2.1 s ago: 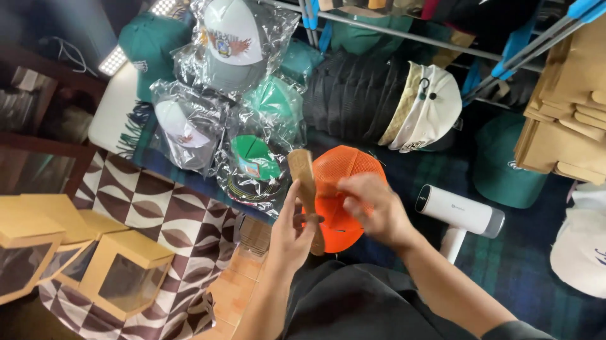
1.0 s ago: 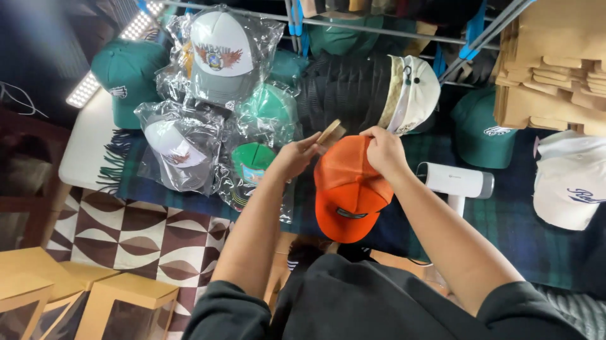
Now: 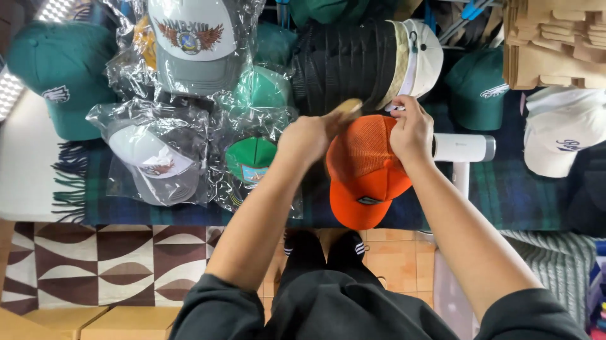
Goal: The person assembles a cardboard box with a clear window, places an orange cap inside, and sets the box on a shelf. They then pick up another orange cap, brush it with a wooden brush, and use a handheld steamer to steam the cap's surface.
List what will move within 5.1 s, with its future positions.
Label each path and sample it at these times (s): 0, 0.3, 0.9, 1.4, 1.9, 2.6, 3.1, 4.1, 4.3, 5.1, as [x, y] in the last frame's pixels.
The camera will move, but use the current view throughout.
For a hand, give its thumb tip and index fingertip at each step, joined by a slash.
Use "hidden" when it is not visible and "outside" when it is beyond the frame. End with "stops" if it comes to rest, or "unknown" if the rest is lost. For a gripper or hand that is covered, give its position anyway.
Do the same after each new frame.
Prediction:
wooden brush: [335, 117] [333, 125] [332, 129] [324, 168] [322, 162] [355, 168] [335, 132] [319, 179] [348, 231] [365, 231]
left hand: [337, 127]/[341, 111] [328, 144]/[330, 120] [328, 145]/[326, 125] [334, 195]/[321, 168] [322, 190]/[314, 162] [365, 201]/[366, 189] [341, 152]/[334, 126] [330, 196]/[315, 178] [363, 246]/[344, 229] [380, 242]/[358, 230]
right hand: [410, 117]/[395, 103] [416, 109]/[405, 94] [422, 103]/[414, 93] [411, 102]/[400, 102] [403, 103]/[393, 104] [410, 106]/[388, 111] [412, 111]/[401, 98] [387, 119]/[379, 117] [371, 137]/[353, 137] [361, 144]/[345, 135]

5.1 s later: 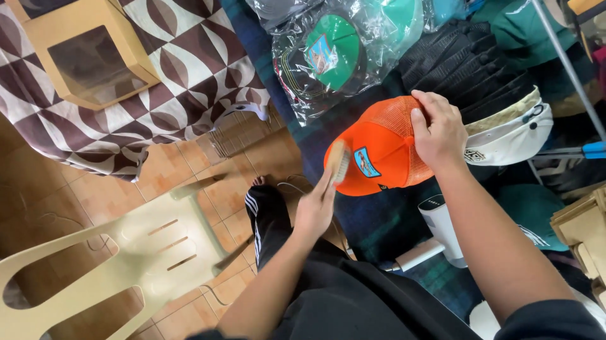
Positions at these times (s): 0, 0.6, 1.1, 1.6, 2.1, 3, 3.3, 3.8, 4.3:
wooden brush: [333, 171] [342, 174] [329, 199] [364, 218] [308, 182] [387, 145] [334, 144] [339, 151] [361, 124]
left hand: [332, 188]/[329, 167] [347, 195]/[339, 171] [331, 222]/[328, 200] [360, 242]/[360, 231] [309, 207]/[306, 204] [371, 174]/[376, 148] [332, 161]/[331, 140] [333, 176]/[333, 150] [352, 150]/[356, 125]
right hand: [415, 109]/[413, 93] [415, 110]/[417, 93] [415, 110]/[417, 93] [416, 111]/[417, 94] [418, 111]/[420, 94] [419, 112]/[421, 95] [418, 116]/[421, 97] [419, 113]/[420, 95] [443, 103]/[432, 91]

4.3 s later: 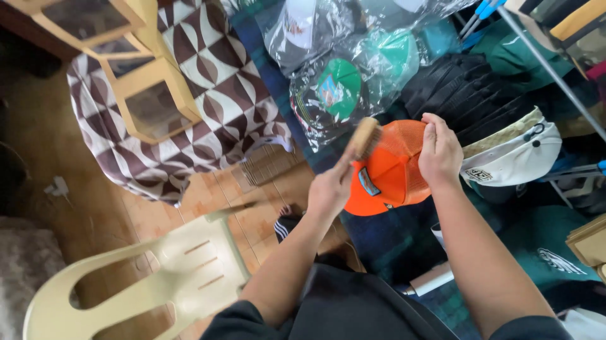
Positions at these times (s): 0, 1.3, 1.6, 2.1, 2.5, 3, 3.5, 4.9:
wooden brush: [358, 147] [421, 126] [396, 122] [367, 127] [396, 132] [440, 188] hidden [357, 137]
left hand: [351, 169]/[354, 148] [397, 125]/[418, 118] [384, 120]/[394, 119] [346, 134]/[359, 124] [376, 146]/[394, 127] [428, 187]/[425, 185] [430, 204]/[422, 203] [348, 151]/[351, 133]
right hand: [433, 126]/[424, 117] [418, 171]/[439, 162] [411, 184]/[437, 181] [415, 197]/[438, 189] [407, 193]/[433, 198] [357, 202]/[356, 206] [360, 205]/[360, 206] [368, 215]/[372, 211]

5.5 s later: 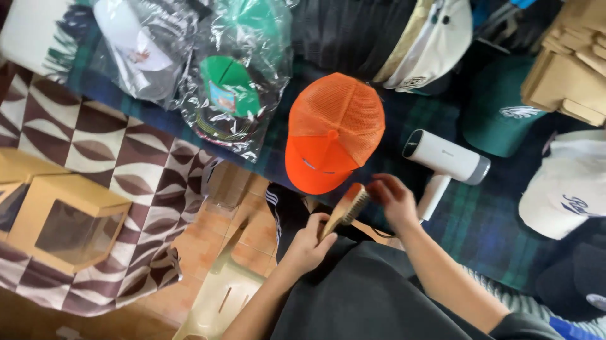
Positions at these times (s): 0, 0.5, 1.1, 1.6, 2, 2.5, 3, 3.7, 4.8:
wooden brush: [343, 212] [377, 178] [369, 197] stops
white handheld steamer: [446, 159] [440, 159] [423, 146] [407, 104] [375, 73] [305, 26] [285, 33] [270, 73] [261, 189]
left hand: [335, 236]/[331, 218] [376, 191]/[364, 186] [330, 142]/[335, 127] [336, 130]/[323, 84] [313, 126]/[304, 83] [271, 94]/[294, 99] [266, 124]/[289, 137] [277, 149]/[298, 154] [254, 175]/[282, 159]
right hand: [377, 183]/[374, 179] [418, 194]/[436, 182] [414, 201]/[446, 172] [403, 171]/[423, 133] [377, 141]/[401, 88] [316, 63]/[326, 20] [312, 78]/[300, 32] [312, 105]/[280, 70] [301, 197]/[274, 188]

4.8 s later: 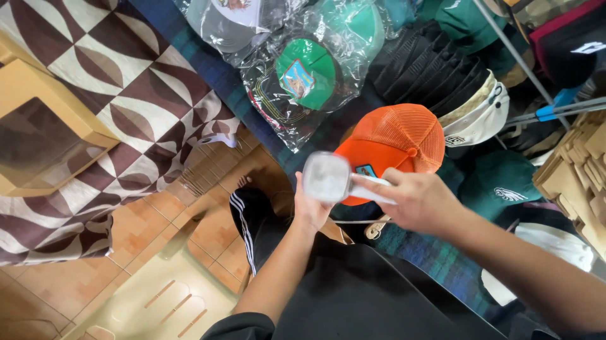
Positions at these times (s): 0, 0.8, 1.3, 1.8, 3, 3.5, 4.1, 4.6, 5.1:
white handheld steamer: [329, 178] [419, 154] [412, 128] [379, 108] [503, 153] [494, 175] [442, 229] [386, 230] [338, 205]
left hand: [297, 165]/[326, 161] [305, 153]/[329, 161] [398, 159]/[398, 124] [357, 149]/[354, 132] [484, 166]/[473, 147] [472, 186]/[466, 158] [422, 223]/[433, 198] [368, 215]/[391, 198] [316, 189]/[356, 181]
right hand: [379, 199]/[355, 181] [445, 198]/[458, 166] [403, 172]/[436, 151] [368, 203]/[393, 200] [355, 192]/[357, 184] [351, 189]/[352, 183] [352, 191]/[351, 182] [358, 197]/[358, 187] [359, 199]/[354, 190]

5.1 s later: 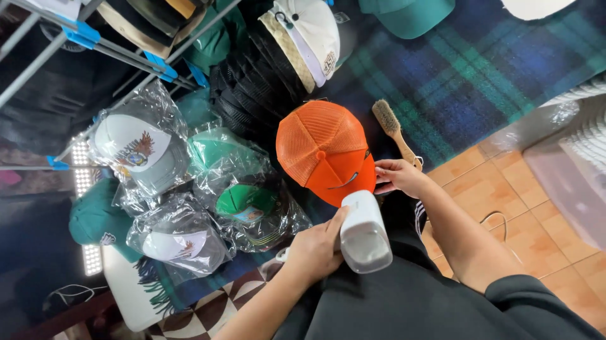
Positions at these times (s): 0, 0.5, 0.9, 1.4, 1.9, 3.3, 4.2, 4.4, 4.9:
white handheld steamer: [365, 232] [329, 244] [297, 233] [306, 138] [258, 116] [324, 234] [395, 221] [391, 221] [374, 213]
left hand: [344, 249]/[345, 207] [323, 261]/[307, 227] [295, 238]/[287, 228] [316, 168]/[286, 146] [291, 121]/[260, 127] [346, 233]/[331, 227] [412, 202]/[414, 202] [403, 204]/[410, 201] [392, 198]/[391, 201]
right hand: [377, 169]/[366, 169] [377, 170]/[367, 168] [378, 169]/[371, 167] [379, 168]/[375, 169] [383, 130]/[372, 126] [288, 140]/[278, 141] [287, 136]/[276, 138] stops

